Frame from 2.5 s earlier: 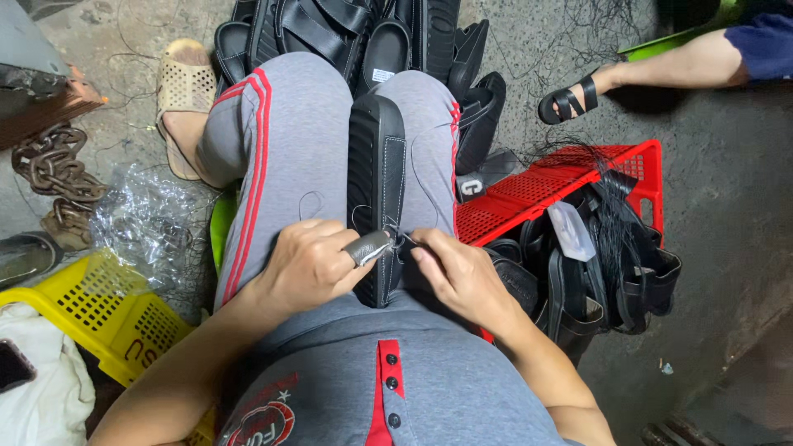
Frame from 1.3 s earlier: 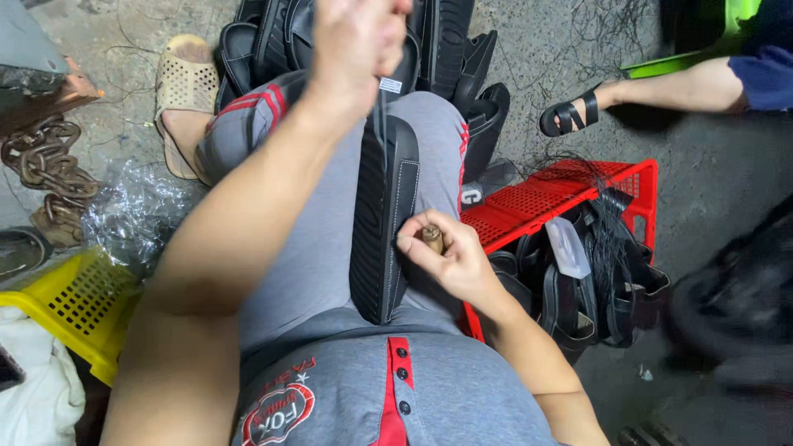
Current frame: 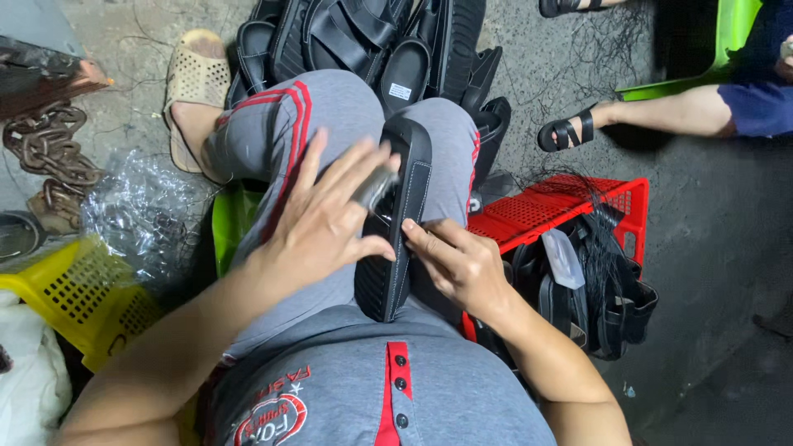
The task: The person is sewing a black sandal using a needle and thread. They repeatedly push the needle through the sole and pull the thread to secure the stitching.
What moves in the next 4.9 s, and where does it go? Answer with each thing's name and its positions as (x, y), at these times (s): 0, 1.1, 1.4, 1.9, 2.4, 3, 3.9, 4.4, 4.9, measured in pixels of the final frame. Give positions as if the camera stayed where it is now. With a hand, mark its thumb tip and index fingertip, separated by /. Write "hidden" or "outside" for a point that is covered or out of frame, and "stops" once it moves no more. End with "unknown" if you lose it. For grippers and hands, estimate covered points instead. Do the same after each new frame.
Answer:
black sandal: (394, 218) (399, 216) (403, 221) (403, 221) (403, 221) (403, 221) (403, 221) (403, 221) (408, 209)
wooden-handled sewing awl: (421, 230) (476, 252) (459, 266) (435, 260) (451, 272) (434, 251) (680, 350) (440, 262) (442, 230)
black sewing thread: (383, 217) (421, 230) (412, 235) (411, 242) (414, 243) (413, 236) (384, 226) (416, 243) (408, 143)
left hand: (388, 253)/(380, 182) (377, 209)/(360, 217) (382, 202)/(349, 221) (401, 260)/(367, 268) (394, 246)/(360, 259) (397, 240)/(362, 258) (350, 245)/(305, 256) (398, 172)/(401, 187) (433, 1)/(405, 19)
right hand: (415, 246)/(408, 221) (493, 265)/(462, 239) (464, 273)/(443, 257) (435, 271)/(427, 257) (449, 281)/(442, 275) (437, 262)/(432, 255) (639, 343)/(612, 346) (432, 262)/(427, 254) (414, 238)/(420, 242)

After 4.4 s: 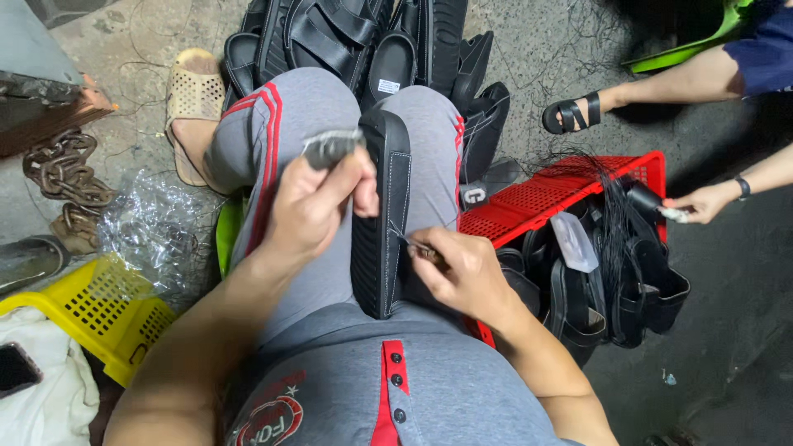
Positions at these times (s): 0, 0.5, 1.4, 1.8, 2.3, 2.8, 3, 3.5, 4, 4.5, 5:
wooden-handled sewing awl: (424, 250) (426, 218) (426, 220) (411, 209) (410, 216) (412, 212) (468, 227) (434, 240) (423, 244) (421, 245) (424, 239)
black sewing thread: (396, 232) (383, 134) (368, 202) (368, 202) (371, 220) (373, 211) (402, 215) (404, 221) (397, 220) (364, 211) (399, 221)
left hand: (362, 160)/(369, 175) outside/(364, 9) (380, 247)/(376, 139) (383, 242)/(375, 138) (365, 235)/(372, 232) (368, 214)/(360, 215) (353, 200)/(344, 211) (348, 208)/(357, 200) (365, 228)/(339, 244) (295, 246)/(294, 255) (386, 227)/(360, 221)
right hand: (416, 251)/(410, 243) (398, 228)/(404, 231) (434, 235)/(405, 206) (417, 220)/(396, 201) (409, 229)/(392, 212) (425, 228)/(399, 208) (481, 239)/(447, 216) (431, 250)/(419, 232) (422, 249)/(413, 236) stops

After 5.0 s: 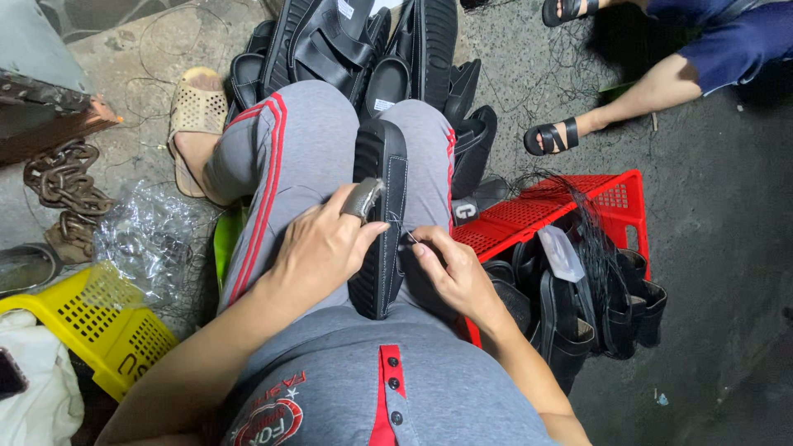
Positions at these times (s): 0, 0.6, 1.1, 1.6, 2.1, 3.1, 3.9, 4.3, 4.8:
wooden-handled sewing awl: (419, 242) (483, 233) (433, 220) (481, 204) (417, 218) (407, 207) (417, 210) (432, 239) (418, 231)
black sewing thread: (395, 224) (401, 228) (378, 202) (362, 203) (364, 204) (365, 207) (371, 209) (393, 210) (398, 216)
left hand: (384, 227)/(359, 223) (361, 214)/(374, 206) (405, 39)/(408, 66) (291, 101)/(265, 98) (374, 243)/(349, 197) (369, 224)/(344, 217) (368, 206)/(350, 209) (350, 177)/(322, 200) (362, 199)/(320, 221)
right hand: (417, 247)/(409, 240) (476, 245)/(467, 211) (400, 230)/(408, 233) (468, 212)/(464, 176) (421, 232)/(399, 203) (404, 221)/(387, 205) (433, 227)/(404, 206) (435, 249)/(419, 233) (422, 244)/(410, 232)

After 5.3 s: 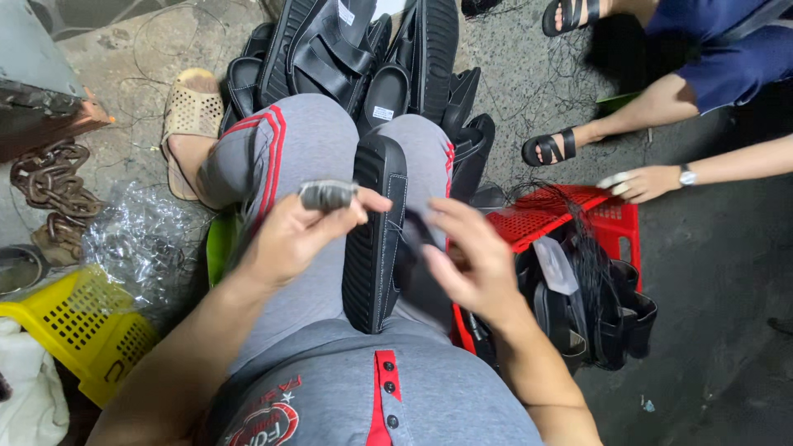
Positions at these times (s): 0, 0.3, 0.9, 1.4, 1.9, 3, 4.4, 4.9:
wooden-handled sewing awl: (456, 251) (424, 253) (438, 226) (416, 222) (407, 209) (428, 221) (415, 246) (417, 240)
black sewing thread: (396, 225) (390, 218) (363, 202) (366, 200) (366, 200) (395, 215) (392, 220) (393, 222)
left hand: (359, 213)/(373, 212) (418, 111)/(416, 145) (299, 85)/(260, 75) (374, 245)/(358, 181) (380, 240)/(352, 191) (367, 205)/(353, 211) (332, 224)/(299, 242) (333, 254)/(306, 267)
right hand: (433, 250)/(439, 222) (412, 255)/(405, 252) (440, 234)/(426, 204) (427, 239)/(401, 210) (405, 223)/(392, 202) (447, 236)/(417, 213) (416, 251)/(407, 242) (416, 246)/(405, 237)

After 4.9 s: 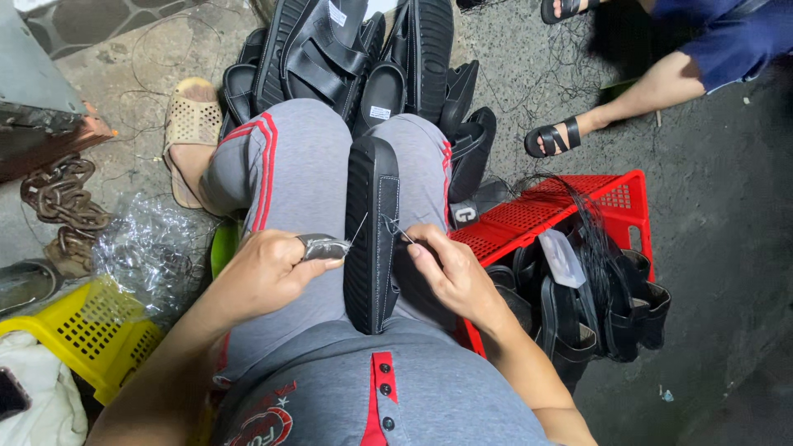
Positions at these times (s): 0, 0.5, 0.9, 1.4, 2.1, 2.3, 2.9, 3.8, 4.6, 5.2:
wooden-handled sewing awl: (413, 242) (511, 236) (422, 247) (420, 215) (411, 212) (403, 203) (398, 209) (431, 237) (443, 261) (417, 234)
black sewing thread: (388, 224) (387, 229) (380, 199) (357, 195) (358, 192) (358, 192) (355, 199) (393, 209) (394, 219) (393, 219)
left hand: (329, 259)/(303, 273) (329, 193)/(342, 208) (402, 74)/(407, 105) (294, 33)/(278, 51) (375, 234)/(354, 172) (377, 232)/(361, 159) (353, 232)/(356, 233) (344, 164)/(305, 189) (333, 204)/(299, 221) (343, 241)/(340, 243)
right hand: (412, 247)/(401, 239) (523, 253)/(510, 216) (409, 251)/(401, 252) (420, 227)/(406, 195) (425, 228)/(394, 201) (401, 217)/(386, 194) (401, 220)/(381, 208) (439, 248)/(421, 231) (456, 265)/(438, 247) (413, 236)/(407, 223)

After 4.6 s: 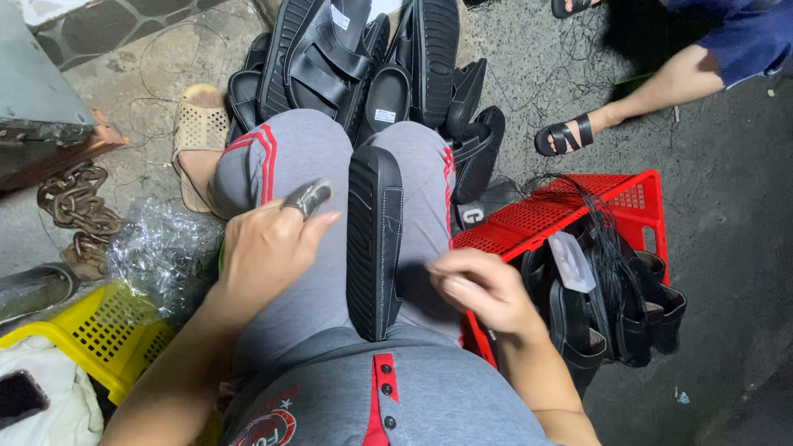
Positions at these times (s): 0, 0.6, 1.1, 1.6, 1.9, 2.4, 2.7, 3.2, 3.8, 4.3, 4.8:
wooden-handled sewing awl: (444, 274) (418, 245) (430, 243) (433, 242) (435, 228) (436, 220) (435, 212) (425, 220) (414, 222) (413, 216) (403, 213)
black sewing thread: (394, 230) (393, 230) (392, 225) (384, 210) (390, 219) (397, 225) (398, 195) (387, 220) (352, 212) (358, 204) (358, 204)
left hand: (333, 216)/(300, 233) (342, 254)/(341, 255) (340, 209)/(349, 210) (356, 64)/(370, 115) (407, 159)/(354, 148) (361, 219)/(369, 228) (396, 128)/(405, 165) (333, 70)/(345, 116) (302, 252)/(306, 179) (378, 234)/(353, 180) (365, 236)/(343, 196)
right hand: (457, 278)/(438, 259) (414, 247)/(408, 234) (412, 237)/(407, 231) (400, 248)/(402, 248) (403, 231)/(405, 234) (402, 235)/(404, 233) (403, 227)/(402, 223) (403, 223)/(404, 216) (412, 239)/(393, 210) (423, 229)/(389, 209) (398, 228)/(384, 209)

